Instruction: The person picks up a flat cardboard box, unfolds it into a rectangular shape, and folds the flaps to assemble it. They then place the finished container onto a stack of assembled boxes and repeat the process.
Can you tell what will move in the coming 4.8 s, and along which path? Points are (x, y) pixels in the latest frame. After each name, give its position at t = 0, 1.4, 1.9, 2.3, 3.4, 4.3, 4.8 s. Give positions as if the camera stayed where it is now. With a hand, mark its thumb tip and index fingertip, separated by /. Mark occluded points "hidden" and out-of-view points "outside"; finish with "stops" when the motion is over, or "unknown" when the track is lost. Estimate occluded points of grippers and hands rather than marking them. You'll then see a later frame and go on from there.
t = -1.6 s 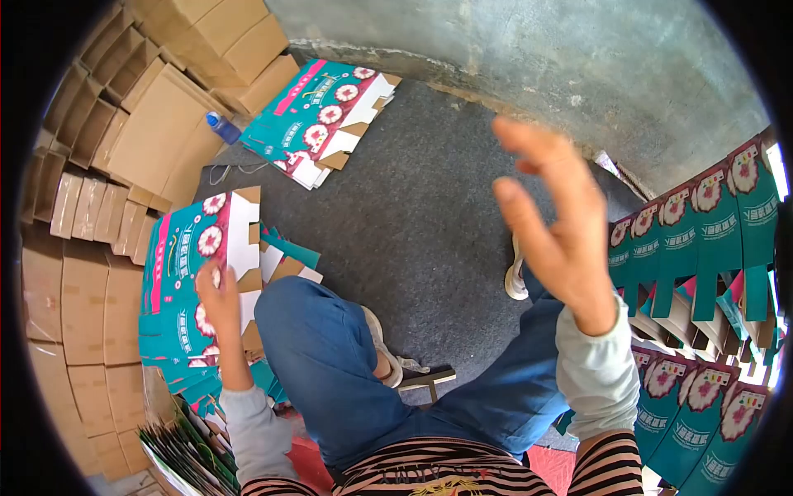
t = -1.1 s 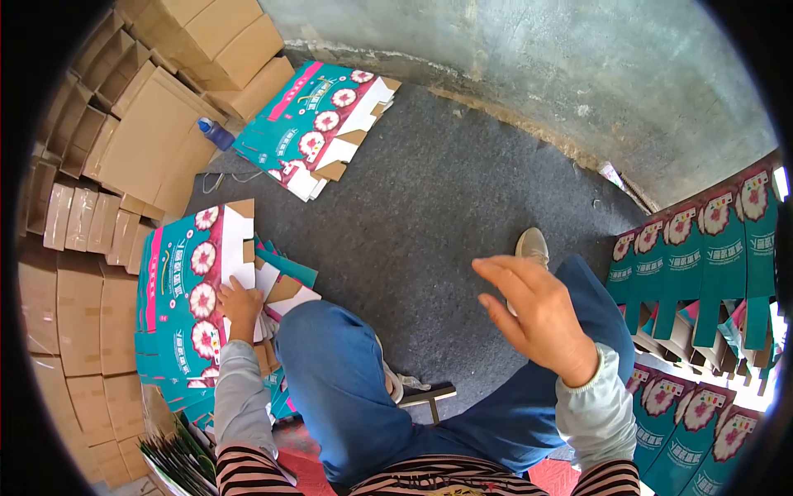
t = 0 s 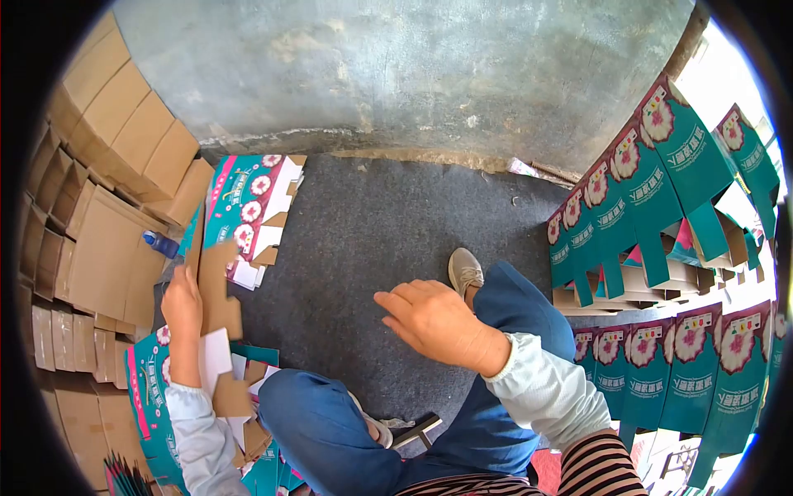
teal and pink cardboard box: (208, 291) (325, 305) (371, 312) (372, 320) (362, 318) (352, 303) (337, 336)
left hand: (187, 269)/(184, 272) (284, 274)/(282, 279) (341, 294)/(335, 279) (336, 314)/(336, 298) (332, 333)/(330, 326) (225, 283)/(228, 279) (329, 344)/(306, 320)
right hand: (392, 322)/(385, 301) (381, 295)/(384, 276) (390, 298)/(392, 272) (407, 292)/(398, 267) (391, 294)/(397, 277) (393, 307)/(393, 303) (357, 366)/(356, 354)

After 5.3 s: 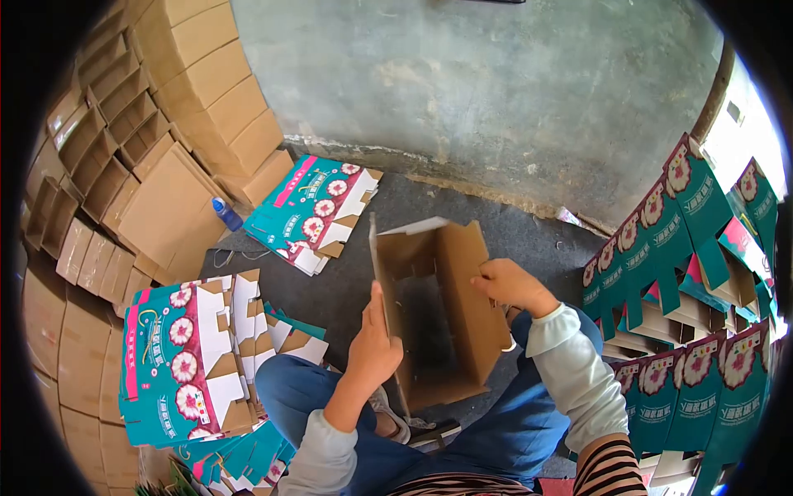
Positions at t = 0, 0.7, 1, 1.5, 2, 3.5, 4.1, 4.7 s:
teal and pink cardboard box: (436, 316) (455, 296) (463, 290) (463, 288) (466, 295) (465, 294) (423, 294) (427, 299)
left hand: (394, 335)/(372, 284) (430, 314)/(437, 263) (439, 316)/(450, 270) (449, 312)/(454, 270) (450, 311)/(456, 271) (491, 368)/(477, 338) (404, 371)/(408, 345) (436, 358)/(412, 328)
right hand: (473, 282)/(485, 292) (484, 237)/(486, 224) (484, 204)/(494, 203) (458, 295)/(472, 281) (470, 393)/(471, 383) (482, 260)/(486, 258) (479, 255)/(485, 262) (477, 320)/(457, 275)

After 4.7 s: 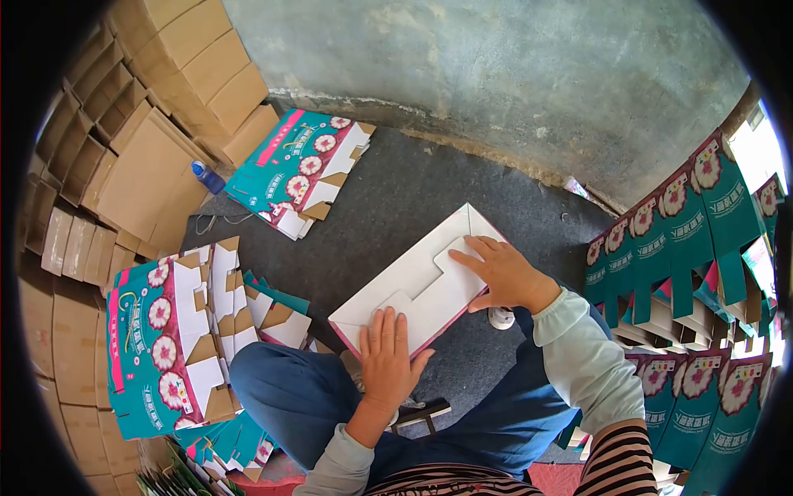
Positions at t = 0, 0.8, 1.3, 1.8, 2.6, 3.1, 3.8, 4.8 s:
teal and pink cardboard box: (419, 283) (425, 284) (425, 292) (423, 291) (426, 296) (440, 310) (442, 283) (417, 234)
left hand: (427, 352)/(401, 317) (426, 351)/(408, 323) (355, 318)/(317, 297) (340, 315)/(339, 316) (316, 325)/(329, 311) (374, 319)/(361, 324) (369, 292)/(369, 283) (355, 271)/(330, 263)
right hand: (476, 308)/(456, 255) (482, 310)/(459, 271) (492, 245)/(502, 216) (486, 246)/(497, 231) (511, 208)/(506, 234) (498, 290)/(502, 310) (527, 262)/(510, 267) (437, 231)/(475, 221)

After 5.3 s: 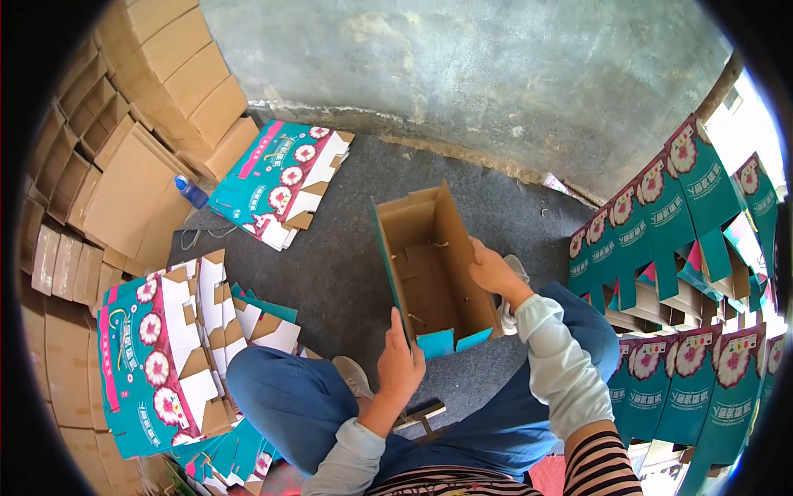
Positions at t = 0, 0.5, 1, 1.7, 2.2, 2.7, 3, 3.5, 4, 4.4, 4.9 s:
teal and pink cardboard box: (434, 270) (442, 278) (427, 287) (427, 296) (425, 297) (432, 298) (429, 301) (428, 298) (419, 304) stops
left hand: (415, 347)/(393, 311) (422, 350)/(406, 316) (465, 391)/(442, 344) (380, 319)/(364, 311) (362, 311)/(346, 271) (362, 279)/(360, 273) (375, 285)/(371, 281) (379, 301)/(376, 302) (352, 323)/(345, 312) (370, 321)/(355, 314) (376, 324)/(377, 319)
right hand: (473, 262)/(467, 232) (478, 277)/(484, 242) (470, 265)/(459, 251) (485, 260)/(490, 259) (480, 288)/(465, 277) (508, 267)/(508, 261) (497, 282)/(498, 282) (484, 279)/(484, 265) (459, 299)/(458, 262) (451, 303)/(450, 261) (466, 268)/(477, 246)

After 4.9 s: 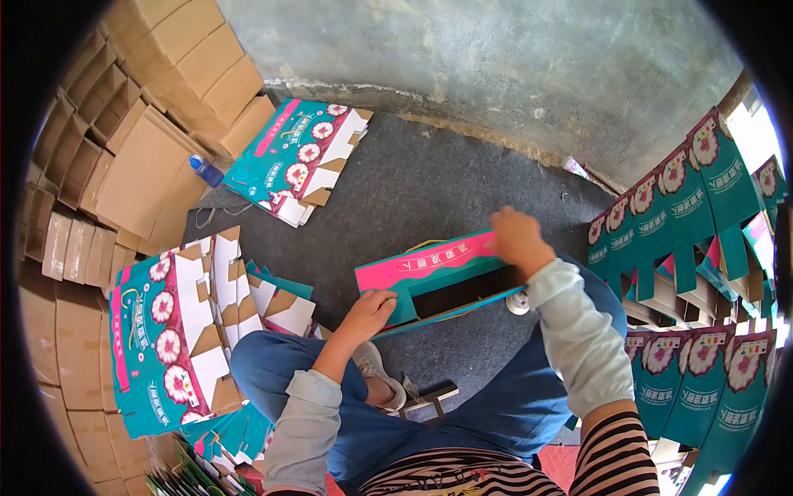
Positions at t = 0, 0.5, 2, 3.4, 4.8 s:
teal and pink cardboard box: (440, 283) (441, 281) (734, 132) (756, 171) (756, 171)
stack of assembled teal boxes: (691, 389) (691, 389) (691, 389) (691, 389) (678, 402)
left hand: (393, 301)/(394, 297) (375, 292)/(392, 299) (698, 176)/(683, 106) (493, 263)/(482, 221) (429, 335)/(416, 303)
right hand: (486, 247)/(498, 225) (495, 309)/(496, 283) unknown

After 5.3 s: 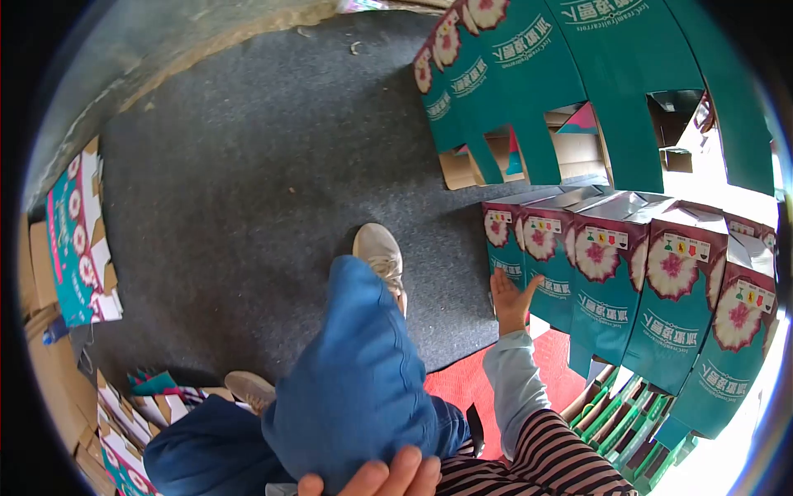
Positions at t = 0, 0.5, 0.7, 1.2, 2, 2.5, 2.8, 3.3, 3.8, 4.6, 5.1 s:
stack of assembled teal boxes: (613, 288) (616, 299) (614, 298) (612, 298) (626, 292) (638, 293) (646, 298) (582, 233) (582, 233) hidden hidden
stack of assembled teal boxes: (570, 87) (570, 87) (570, 87) (570, 87) (570, 87) (570, 87) (570, 87) (566, 105) (562, 121) (526, 197) (577, 270)
right hand: (544, 278)/(502, 273) (549, 278)/(508, 280) (551, 278)/(509, 280) (532, 278)/(508, 273) (566, 261)/(549, 258) (583, 250)/(574, 245) (588, 245)/(577, 240) unknown

